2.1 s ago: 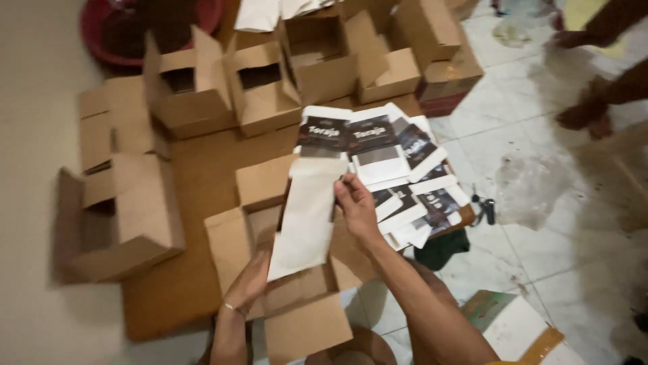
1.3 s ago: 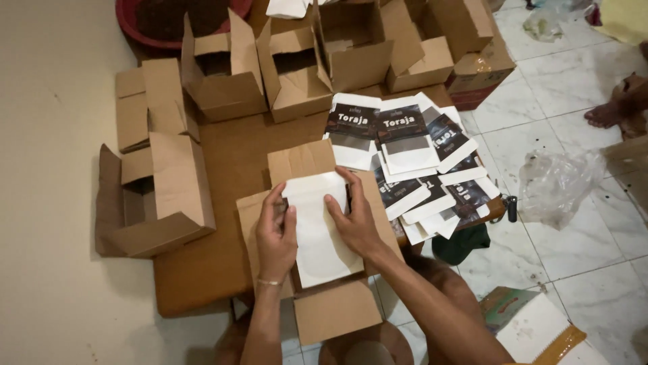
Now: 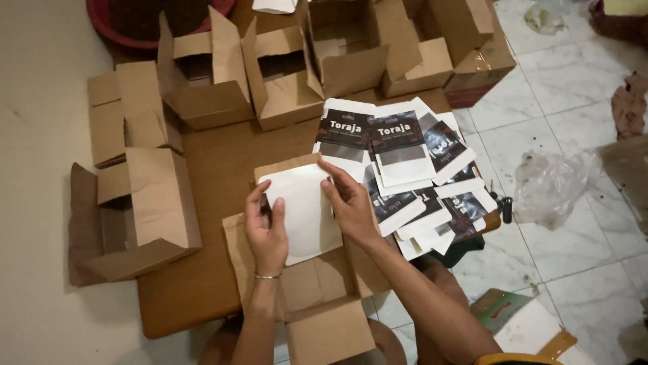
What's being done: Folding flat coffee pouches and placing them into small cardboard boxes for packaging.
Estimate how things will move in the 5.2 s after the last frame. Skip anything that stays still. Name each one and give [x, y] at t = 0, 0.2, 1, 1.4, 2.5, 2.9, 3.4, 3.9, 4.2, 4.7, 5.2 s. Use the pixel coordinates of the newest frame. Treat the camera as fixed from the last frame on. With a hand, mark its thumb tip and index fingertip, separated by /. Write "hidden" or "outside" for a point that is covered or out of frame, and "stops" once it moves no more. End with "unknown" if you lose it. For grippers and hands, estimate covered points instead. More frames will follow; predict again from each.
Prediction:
flat white and dark brown Toraja coffee pouch: [303, 213] [303, 219] [299, 232] [300, 228] [304, 230] [307, 235] [307, 230] [302, 223] [302, 220] [298, 218] [300, 225]
left hand: [282, 201]/[269, 183] [282, 207]/[272, 196] [285, 232]/[257, 213] [297, 228]/[283, 200] [304, 229]/[286, 202] [303, 232]/[292, 204] [305, 232]/[280, 204] [299, 224]/[290, 196] [300, 221]/[280, 192] [296, 220]/[288, 194] [297, 224]/[294, 197]
right hand: [322, 184]/[321, 161] [325, 192]/[324, 171] [312, 228]/[318, 190] [308, 226]/[318, 184] [309, 227]/[323, 183] [306, 232]/[324, 183] [310, 232]/[327, 186] [305, 229]/[315, 186] [307, 230]/[310, 186] [301, 231]/[299, 189] [300, 232]/[297, 194]

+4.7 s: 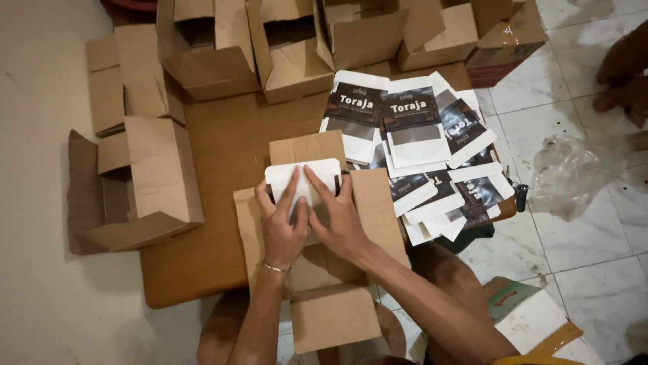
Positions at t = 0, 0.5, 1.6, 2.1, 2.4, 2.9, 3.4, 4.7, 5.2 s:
flat white and dark brown Toraja coffee pouch: [305, 199] [307, 206] [306, 208] [307, 205] [308, 206] [310, 203] [306, 192] [314, 201] [314, 211]
left hand: [303, 201]/[296, 173] [304, 205]/[302, 177] [302, 205]/[288, 173] [304, 204]/[285, 172] [304, 204]/[277, 172] [306, 203]/[292, 173] [304, 192]/[280, 162] [293, 199]/[287, 175] [283, 205]/[282, 201]
right hand: [307, 213]/[308, 169] [306, 214]/[305, 174] [306, 216]/[314, 173] [308, 214]/[318, 169] [308, 214]/[323, 165] [312, 210]/[319, 176] [310, 196]/[322, 149] [330, 196]/[325, 167] [331, 195]/[337, 174]

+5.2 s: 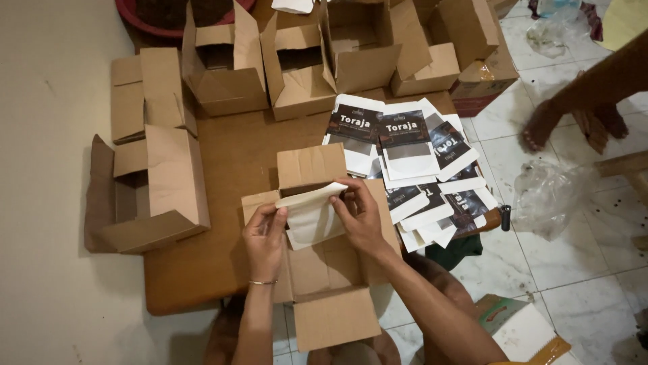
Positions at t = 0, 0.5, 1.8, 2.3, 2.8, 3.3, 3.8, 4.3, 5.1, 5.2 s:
flat white and dark brown Toraja coffee pouch: [313, 215] [310, 218] [320, 202] [319, 213] [315, 213] [316, 208] [315, 203] [315, 199] [314, 204] [313, 205]
left hand: [284, 209]/[284, 206] [281, 212]/[279, 209] [320, 221]/[312, 195] [309, 216]/[279, 182] [310, 217]/[278, 181] [314, 212]/[281, 175] [309, 209]/[281, 175] [309, 206]/[283, 172] [310, 207]/[285, 175] [310, 207]/[279, 176]
right hand: [328, 200]/[333, 181] [329, 203]/[337, 191] [326, 221]/[318, 191] [330, 206]/[349, 164] [332, 200]/[344, 160] [328, 200]/[343, 160] [331, 188]/[334, 157] [331, 185]/[335, 152] [329, 193]/[332, 161] [330, 194]/[334, 161]

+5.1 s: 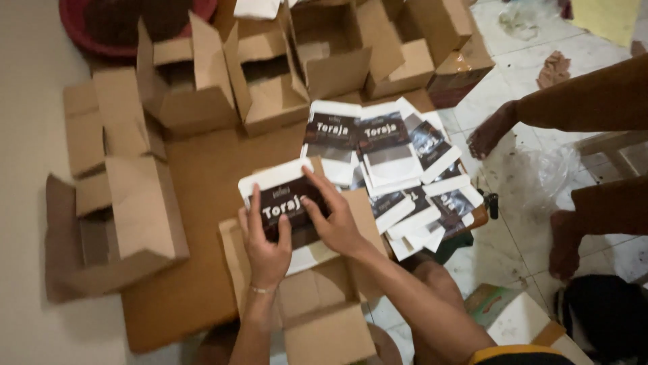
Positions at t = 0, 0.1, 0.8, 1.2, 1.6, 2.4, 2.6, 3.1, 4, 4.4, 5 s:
flat white and dark brown Toraja coffee pouch: [289, 215] [288, 216] [288, 239] [286, 236] [285, 228] [297, 239] [294, 236] [287, 233] [307, 242] [307, 240] [290, 231]
left hand: [285, 218]/[254, 187] [285, 219]/[249, 189] [283, 240]/[252, 208] [277, 239]/[237, 214] [275, 230]/[240, 200] [288, 235]/[258, 203] [288, 236]/[259, 203] [285, 234]/[261, 201] [284, 235]/[262, 210] [280, 234]/[256, 203] [266, 227]/[239, 198]
right hand: [304, 202]/[304, 168] [304, 203]/[305, 169] [304, 228]/[310, 187] [389, 238]/[395, 198] [467, 277]/[486, 254] [470, 320]/[478, 349] [462, 311]/[470, 330] [396, 317]/[402, 319] [322, 235]/[334, 191] [301, 239]/[319, 185] [289, 234]/[304, 179]

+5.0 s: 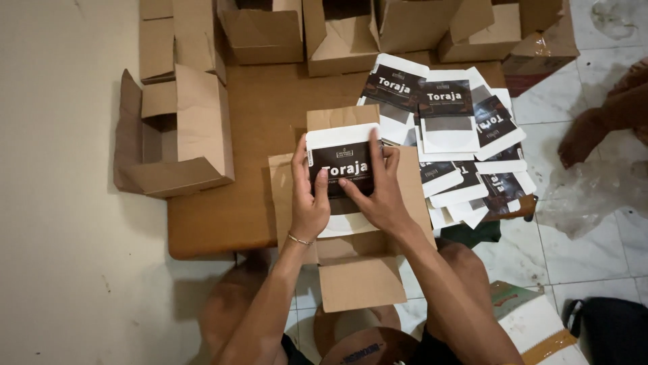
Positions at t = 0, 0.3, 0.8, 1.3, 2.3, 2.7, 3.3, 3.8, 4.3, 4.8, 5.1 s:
left hand: [323, 170]/[304, 136] [322, 166]/[302, 134] [328, 167]/[312, 134] [334, 174]/[345, 179] [323, 175]/[340, 161] [325, 173]/[345, 164] [327, 172]/[351, 166] [330, 169]/[354, 163] [330, 173]/[352, 176] [317, 167]/[345, 166] [311, 162]/[339, 163]
right hand: [340, 183]/[368, 132] [336, 182]/[355, 133] [343, 179]/[363, 131] [333, 193]/[366, 133] [337, 192]/[357, 143] [338, 189]/[359, 141] [335, 189]/[335, 152] [336, 189]/[333, 153] [337, 189]/[344, 145] [336, 191]/[336, 150] [337, 190]/[352, 139]

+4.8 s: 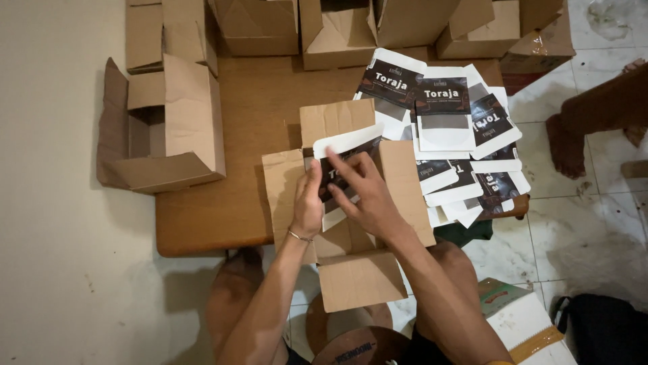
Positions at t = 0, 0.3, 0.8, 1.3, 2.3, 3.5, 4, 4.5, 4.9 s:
flat white and dark brown Toraja coffee pouch: [346, 175] [342, 174] [341, 174] [342, 173] [341, 172] [347, 176] [349, 185] [356, 189] [364, 196]
left hand: [312, 164]/[340, 163] [307, 158]/[335, 160] [303, 155]/[332, 159] [304, 151]/[332, 154] [302, 152]/[332, 159] [304, 150]/[325, 150] [312, 155]/[327, 147] [344, 167]/[329, 132] [358, 178]/[356, 144]
right hand: [331, 188]/[332, 147] [332, 188]/[349, 136] [335, 190]/[350, 140] [335, 189]/[358, 138] [336, 189]/[358, 139] [356, 183]/[393, 130] [368, 166]/[366, 155] [382, 162]/[367, 165] [413, 158]/[373, 129]

